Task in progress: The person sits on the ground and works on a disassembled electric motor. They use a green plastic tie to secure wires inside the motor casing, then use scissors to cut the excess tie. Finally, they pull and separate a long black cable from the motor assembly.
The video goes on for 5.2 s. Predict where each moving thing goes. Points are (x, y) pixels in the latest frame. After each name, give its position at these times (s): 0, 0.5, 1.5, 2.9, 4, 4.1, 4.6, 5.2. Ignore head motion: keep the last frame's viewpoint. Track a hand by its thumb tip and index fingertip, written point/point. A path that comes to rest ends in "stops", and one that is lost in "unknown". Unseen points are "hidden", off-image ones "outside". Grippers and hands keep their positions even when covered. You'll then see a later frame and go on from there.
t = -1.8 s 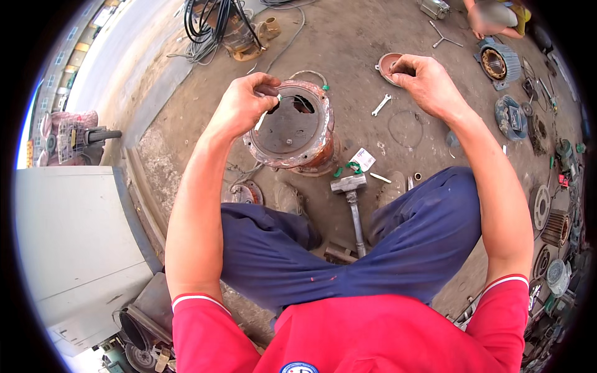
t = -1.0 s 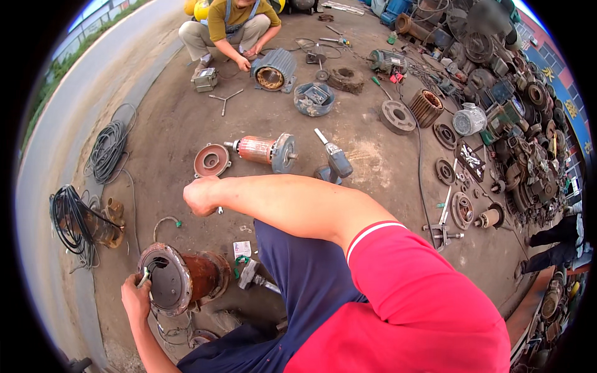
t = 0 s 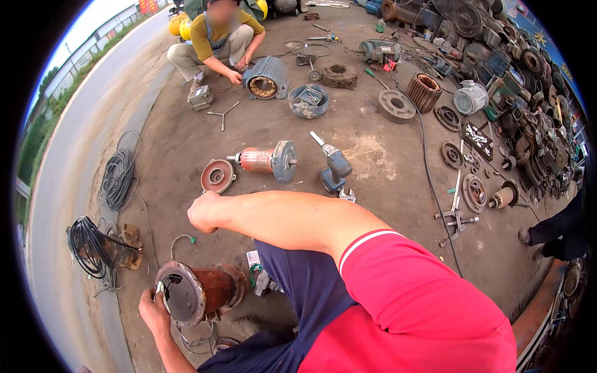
white insulating sleeve: (159, 289) (160, 287) (158, 291) (162, 286) (226, 307) (241, 302) hidden hidden
long green tape strip: hidden hidden hidden hidden (158, 274) (157, 267) (163, 244) (174, 248)
thin black motor lead wire: (166, 282) (168, 280) hidden (170, 276) (171, 270) (171, 267) (166, 253) (175, 254)
left hand: (158, 294)/(155, 291) (156, 293)/(155, 293) (155, 297)/(152, 299) (163, 295)/(158, 294) (227, 313)/(225, 304) (213, 296)/(208, 286) (169, 254)/(172, 252) (177, 256)/(184, 248)
right hand: (213, 225)/(207, 223) (209, 230)/(203, 229) (205, 235)/(199, 234) (174, 279)/(171, 276) (171, 273)/(171, 271) (171, 272)/(172, 268) (171, 252)/(173, 246) (177, 241)/(175, 240)

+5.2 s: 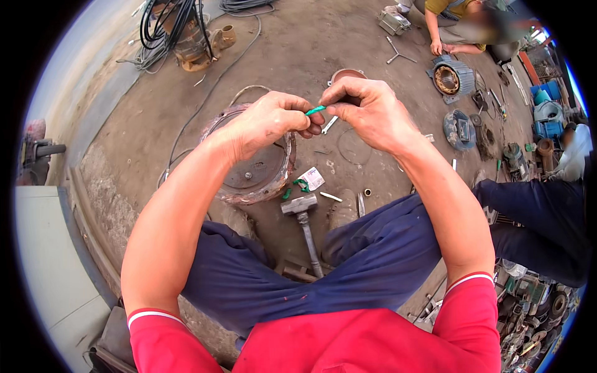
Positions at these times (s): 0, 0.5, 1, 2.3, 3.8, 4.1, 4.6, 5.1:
long green tape strip: (315, 110) (320, 115) (304, 115) (305, 111) (300, 112) (299, 106) (295, 123) (299, 105)
thin black motor lead wire: (307, 116) (308, 119) (293, 119) (288, 124) hidden hidden hidden hidden
left hand: (312, 123)/(320, 121) (308, 119)/(311, 117) (293, 112)/(290, 116) (294, 116)/(295, 113) (290, 132)/(296, 125) (290, 119)/(287, 106) (295, 120)/(288, 120) (288, 120)/(285, 107)
right hand: (330, 110)/(326, 105) (334, 120)/(328, 111) (312, 121)/(310, 112) (322, 97)/(324, 110) (315, 100)/(320, 107) (317, 97)/(321, 108) (306, 114)/(305, 109) (315, 102)/(319, 107)

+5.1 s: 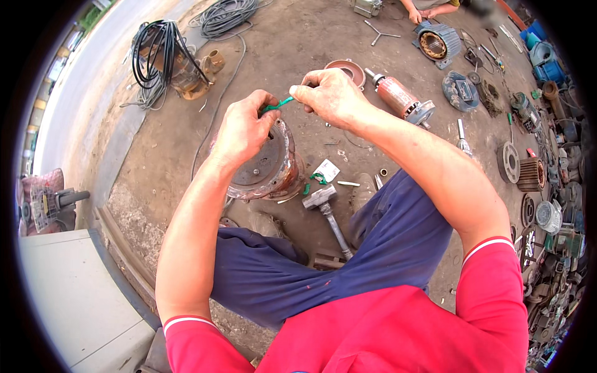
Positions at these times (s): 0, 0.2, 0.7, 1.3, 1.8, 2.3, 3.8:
small green tape scrap: hidden hidden (258, 88) (343, 211) stops
thin black motor lead wire: hidden (273, 119) (269, 115) (287, 110) (285, 109) (286, 110) hidden
left hand: (278, 117)/(273, 107) (272, 111)/(275, 113) (256, 85)/(258, 86) (287, 109)/(282, 100) (289, 114)/(286, 110) (288, 111)/(288, 110) (278, 112)/(275, 108)
right hand: (294, 94)/(302, 98) (294, 100)/(296, 97) (289, 90)/(298, 99) (297, 92)/(299, 98) (299, 95)/(298, 99) (295, 87)/(303, 102) (281, 93)/(291, 104)

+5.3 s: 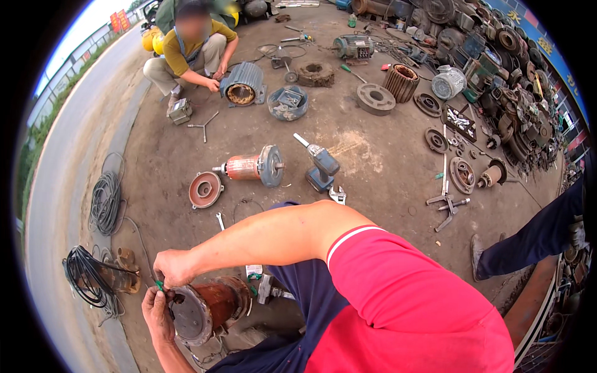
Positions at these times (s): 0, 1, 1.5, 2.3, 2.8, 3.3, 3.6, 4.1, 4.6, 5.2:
long green tape strip: (160, 284) (159, 282) (159, 282) (171, 285) (179, 287) (165, 291) (163, 288) (158, 291) hidden hidden
left hand: (159, 291)/(164, 290) (162, 281)/(165, 282) (161, 283)/(163, 284) (163, 290)/(170, 290) (178, 292)/(176, 294) (171, 292)/(174, 293) (163, 290)/(167, 287) (159, 293)/(162, 292) (175, 290)/(176, 292) (164, 291)/(160, 290)
right hand: (169, 290)/(166, 281) (171, 280)/(172, 275) (170, 285)/(171, 280) (171, 290)/(170, 285) (181, 282)/(185, 280) (168, 287)/(172, 291) (168, 285)/(171, 288) (167, 296)/(171, 299) (171, 294)/(171, 289) (165, 279)/(168, 285)

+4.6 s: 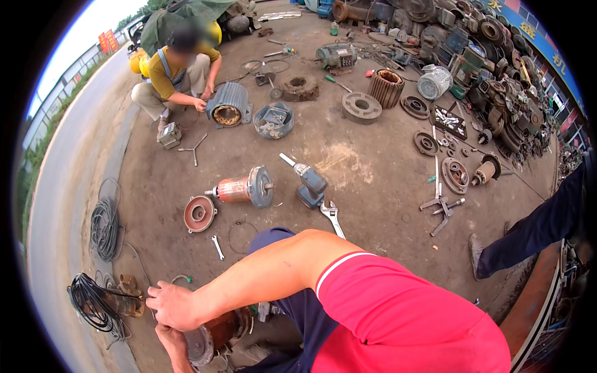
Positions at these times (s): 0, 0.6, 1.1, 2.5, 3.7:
thin black motor lead wire: hidden (163, 315) hidden hidden (169, 326)
left hand: (176, 315)/(177, 317) (165, 318)/(161, 317) (165, 318)/(163, 319) (159, 317)/(164, 319) (155, 321)/(157, 319)
right hand: (172, 320)/(171, 315) (165, 306)/(169, 311) (183, 319)/(182, 311) (185, 326)/(184, 324) (184, 315)/(181, 311)

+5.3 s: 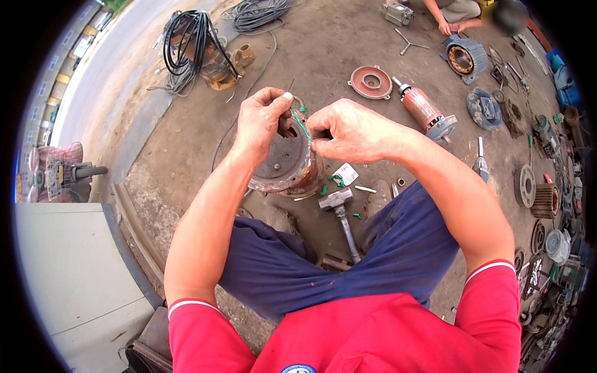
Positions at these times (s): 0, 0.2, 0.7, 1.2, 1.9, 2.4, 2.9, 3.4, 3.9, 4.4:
long green tape strip: (300, 124) (306, 96) (325, 99) (373, 81) (312, 78) (352, 95) (387, 114) hidden hidden hidden
thin black motor lead wire: (288, 108) (296, 103) (314, 105) (317, 101) (313, 112) (294, 113) (297, 111) (294, 115) (314, 113) (312, 108)
left hand: (290, 94)/(291, 101) (298, 98)/(302, 110) (306, 112)/(309, 119) (308, 114)/(311, 114) (307, 118)/(305, 116) (288, 120)/(289, 120) (292, 116)/(292, 114) (296, 99)/(298, 103) (307, 120)/(309, 114) (309, 112)/(310, 111)
right hand: (324, 140)/(331, 137) (325, 95)/(327, 97) (343, 70)/(340, 78) (381, 83)/(382, 80) (349, 81)/(349, 82) (331, 96)/(329, 96) (309, 115)/(306, 109) (306, 126)/(304, 124) (319, 110)/(321, 110) (317, 102)/(318, 112)

